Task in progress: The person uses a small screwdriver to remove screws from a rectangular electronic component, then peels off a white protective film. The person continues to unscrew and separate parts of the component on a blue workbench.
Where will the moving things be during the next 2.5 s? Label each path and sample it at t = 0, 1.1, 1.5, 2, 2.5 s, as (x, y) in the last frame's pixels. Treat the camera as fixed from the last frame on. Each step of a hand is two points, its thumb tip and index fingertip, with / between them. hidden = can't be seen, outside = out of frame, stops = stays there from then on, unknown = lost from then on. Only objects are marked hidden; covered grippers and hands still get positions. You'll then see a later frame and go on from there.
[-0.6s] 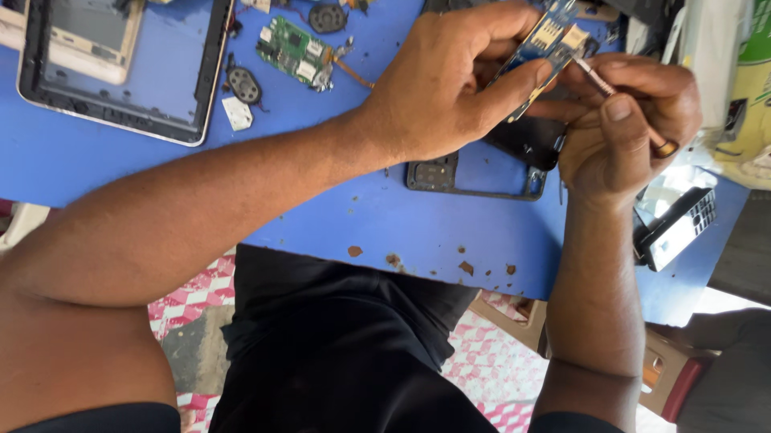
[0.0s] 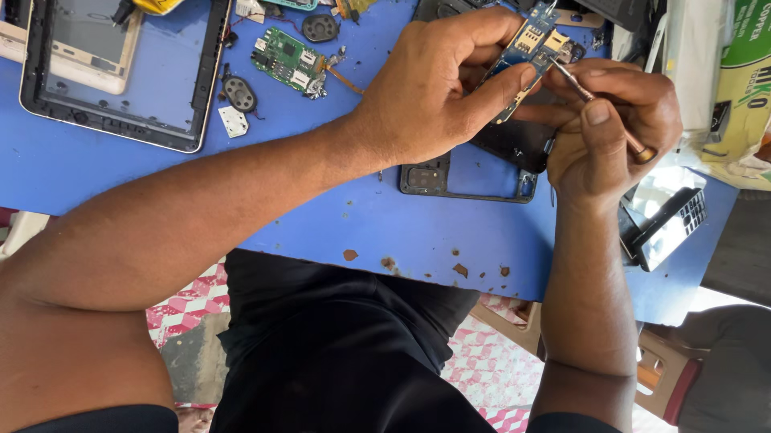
blue circuit board with SIM slots: (526, 54) (527, 53) (534, 52) (546, 57) (543, 56)
small copper-colored screwdriver: (602, 111) (599, 111) (613, 107) (627, 106) (617, 102)
left hand: (536, 69)/(539, 56) (536, 69)/(536, 50) (541, 70)/(546, 44) (541, 81)/(553, 53) (547, 76)/(561, 50)
right hand: (605, 101)/(604, 72) (601, 101)/(597, 74) (617, 96)/(611, 69) (618, 105)/(617, 80) (617, 96)/(608, 68)

